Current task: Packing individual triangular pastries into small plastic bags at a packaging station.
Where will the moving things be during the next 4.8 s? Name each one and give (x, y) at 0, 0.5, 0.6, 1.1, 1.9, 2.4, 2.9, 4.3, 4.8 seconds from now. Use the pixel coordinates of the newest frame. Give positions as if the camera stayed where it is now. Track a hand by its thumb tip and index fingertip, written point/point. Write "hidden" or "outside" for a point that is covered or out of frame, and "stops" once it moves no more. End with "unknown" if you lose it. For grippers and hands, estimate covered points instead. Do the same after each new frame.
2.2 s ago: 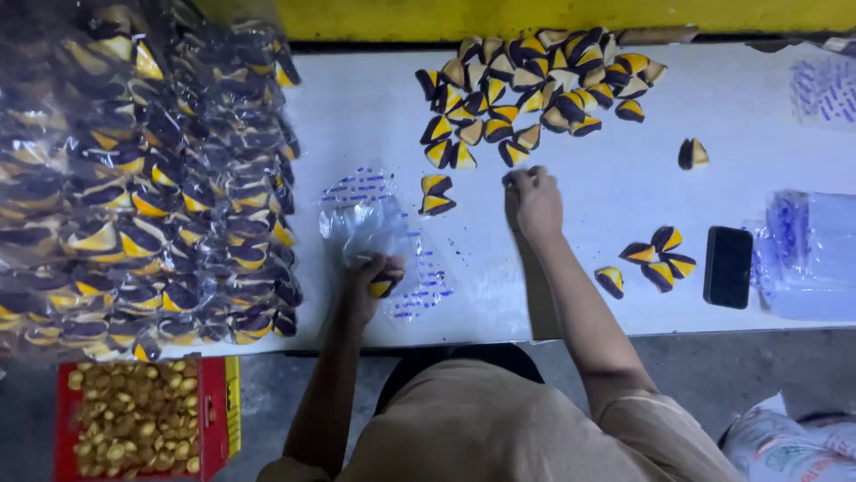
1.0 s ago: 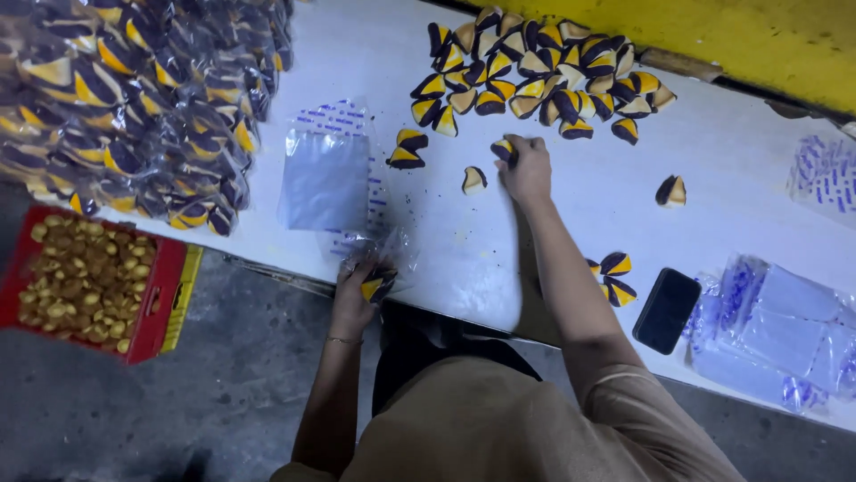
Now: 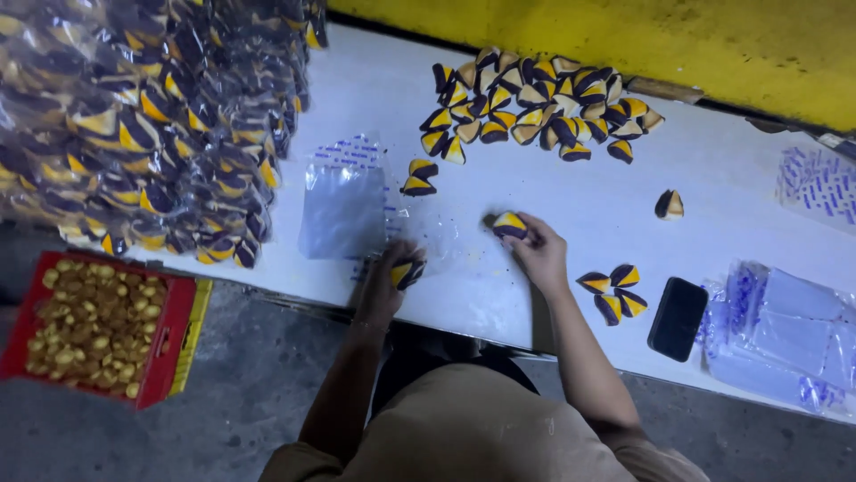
clear plastic bag: (409, 257) (372, 230) (345, 227) (337, 230) (453, 248) (428, 230) (372, 196) (367, 182) (439, 157)
yellow and purple triangular pastry: (510, 226) (353, 207) hidden hidden hidden hidden hidden hidden hidden
yellow and purple triangular pastry: (453, 151) (453, 151) (451, 147) (466, 134) (496, 234) hidden hidden hidden hidden
left hand: (399, 236)/(411, 246) (366, 214)/(373, 217) (331, 212)/(349, 214) (328, 231)/(342, 226) (464, 236)/(438, 236) (441, 212)/(433, 208) (365, 183)/(379, 181) (354, 166)/(373, 167) (380, 197)/(359, 163)
right hand: (506, 238)/(519, 215) (411, 189)/(410, 185) (435, 155)/(452, 145) (467, 142)/(461, 123) (479, 253)/(491, 224) (438, 251)/(438, 223) (382, 153)/(384, 155) (370, 189)/(381, 185) (480, 135)/(485, 137)

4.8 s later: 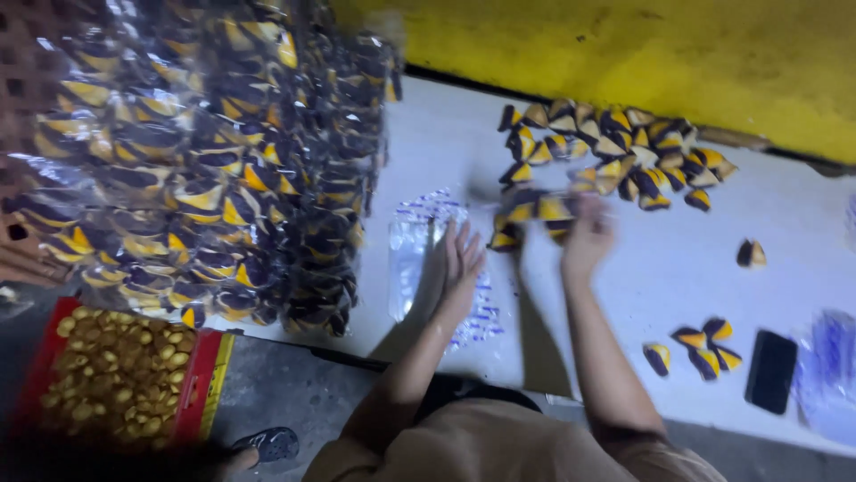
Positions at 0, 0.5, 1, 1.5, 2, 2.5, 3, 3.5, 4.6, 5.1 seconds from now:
clear plastic bag: (535, 214) (385, 11) (360, 24) (360, 24) (360, 24) (360, 24) (360, 24) (360, 24) hidden hidden
clear plastic bag: hidden hidden hidden hidden hidden hidden (651, 380) (613, 373) (616, 362) (624, 368)
yellow and purple triangular pastry: hidden hidden hidden hidden hidden hidden (752, 318) (684, 275) (697, 297) (646, 350)
left hand: (486, 261)/(451, 222) (447, 307)/(446, 301) (450, 314)/(447, 295) (415, 355)/(417, 352) (426, 297)/(425, 291) (579, 336)/(583, 327) (618, 357)/(615, 365) (592, 342)/(596, 355) (629, 328)/(639, 321) (656, 343)/(664, 326)
right hand: (587, 197)/(588, 197) outside (436, 18)/(440, 18) (557, 107)/(564, 96) (677, 150)/(695, 131) (704, 286)/(721, 262) (674, 335)/(683, 364) (672, 284)/(682, 264) (685, 307)/(697, 289) (644, 355)/(638, 349)

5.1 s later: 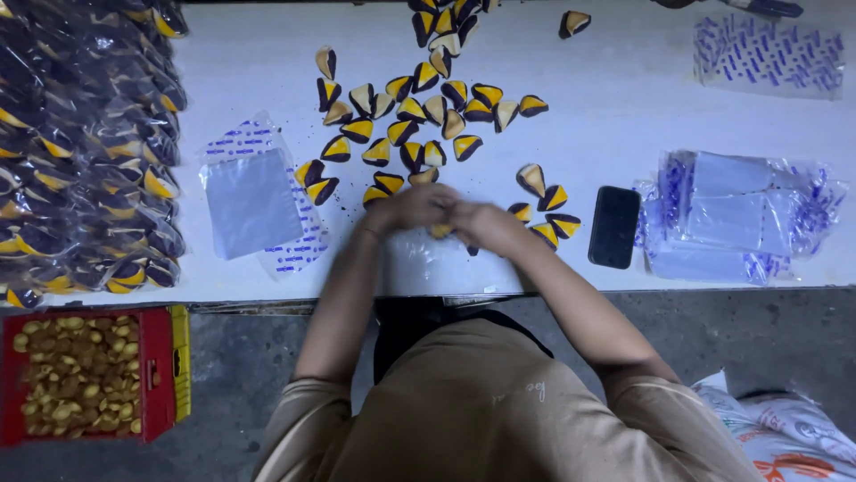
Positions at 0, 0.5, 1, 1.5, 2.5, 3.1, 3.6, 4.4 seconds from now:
clear plastic bag: (431, 252) (427, 250) (369, 228) (332, 207) (352, 261) (334, 254) (310, 205) outside
yellow and purple triangular pastry: (440, 229) (418, 269) (362, 239) (327, 220) (359, 280) (340, 273) (328, 229) hidden
left hand: (446, 219)/(464, 202) (417, 197)/(428, 199) (375, 215)/(382, 223) (345, 206)/(349, 185) (349, 239)/(343, 236) (331, 231)/(338, 224) (319, 191)/(317, 189) (272, 222)/(265, 218)
right hand: (457, 235)/(449, 231) (425, 275)/(419, 267) (387, 244)/(378, 230) (507, 108)/(526, 96) (430, 156)/(447, 140) (416, 192)/(423, 175) (318, 204)/(326, 190) outside

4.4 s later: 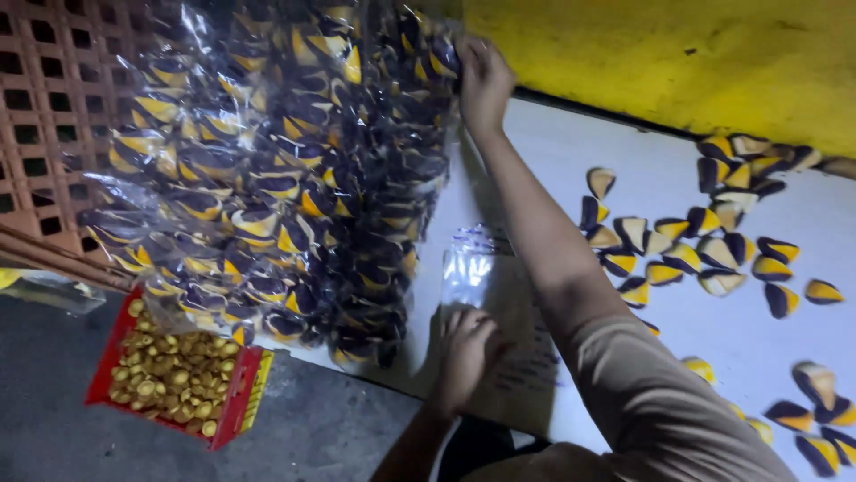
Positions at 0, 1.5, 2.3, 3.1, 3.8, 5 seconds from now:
clear plastic bag: hidden (690, 449) (681, 417) (589, 378) (641, 406) (684, 422)
left hand: (514, 343)/(497, 331) (652, 410)/(680, 409) (766, 471)/(768, 468) (600, 366)/(592, 367) (644, 383)/(637, 384) (692, 398)/(676, 398)
right hand: (463, 45)/(459, 43) (741, 301)/(748, 284) (668, 415)/(663, 407) (688, 391)/(699, 367) (703, 279)/(707, 260) (700, 415)/(699, 402)

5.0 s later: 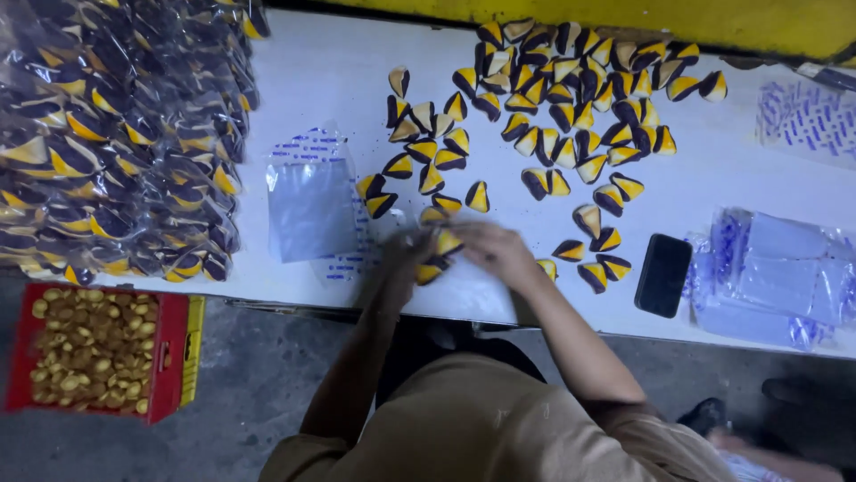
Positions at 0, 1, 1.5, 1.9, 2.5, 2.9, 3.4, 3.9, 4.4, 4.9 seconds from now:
clear plastic bag: (439, 254) (326, 236) (357, 215) (298, 189) outside hidden hidden hidden hidden hidden
clear plastic bag: hidden hidden hidden hidden hidden (290, 220) (405, 248) (407, 263) (447, 276) (437, 272)
yellow and purple triangular pastry: hidden hidden (464, 147) (464, 147) (464, 147) (464, 147) (464, 147) (425, 111) (430, 192) (436, 290)
left hand: (434, 230)/(433, 237) (304, 221)/(333, 221) (358, 201)/(351, 193) (288, 179)/(298, 175) (322, 251)/(309, 238) (284, 203)/(289, 208) (378, 235)/(379, 231) (379, 232)/(394, 224) (471, 208)/(428, 213) (427, 260)/(433, 268)
right hand: (455, 248)/(447, 235) (440, 146)/(441, 119) (365, 206)/(362, 184) (320, 200)/(354, 140) outside (277, 220)/(246, 183) (426, 196)/(446, 224) (418, 117)/(430, 97) (431, 240)/(427, 225) (444, 298)/(434, 284)

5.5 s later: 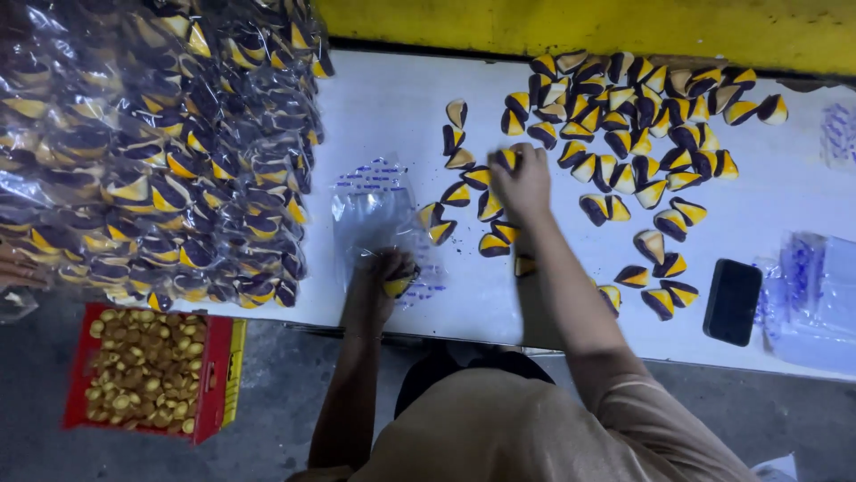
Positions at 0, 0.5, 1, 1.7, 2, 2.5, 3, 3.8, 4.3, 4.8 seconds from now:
clear plastic bag: (395, 265) (372, 234) (381, 227) (402, 258) (387, 257) (399, 209) (349, 199) (247, 60) (260, 86) (260, 86)
clear plastic bag: hidden hidden hidden hidden hidden hidden hidden hidden (367, 241) (491, 278)
yellow and purple triangular pastry: (456, 112) (456, 112) (456, 112) (456, 112) (455, 101) (418, 197) hidden hidden hidden hidden
yellow and purple triangular pastry: (397, 283) (378, 253) (393, 243) (412, 285) (403, 284) (407, 232) hidden hidden hidden hidden
left hand: (400, 253)/(397, 253) (376, 222)/(369, 222) (394, 207)/(386, 214) (407, 251)/(400, 243) (392, 251)/(390, 250) (394, 199)/(387, 193) (366, 191)/(367, 184) (394, 260)/(383, 256) (362, 224)/(365, 222) (484, 237)/(481, 231)
right hand: (489, 171)/(509, 154) (459, 162)/(452, 137) (466, 162)/(478, 139) (485, 172)/(482, 150) (448, 99)/(461, 97) (423, 205)/(425, 172) (358, 207)/(348, 175) (263, 44)/(249, 38) (354, 233)/(345, 216) (511, 238)/(513, 241)

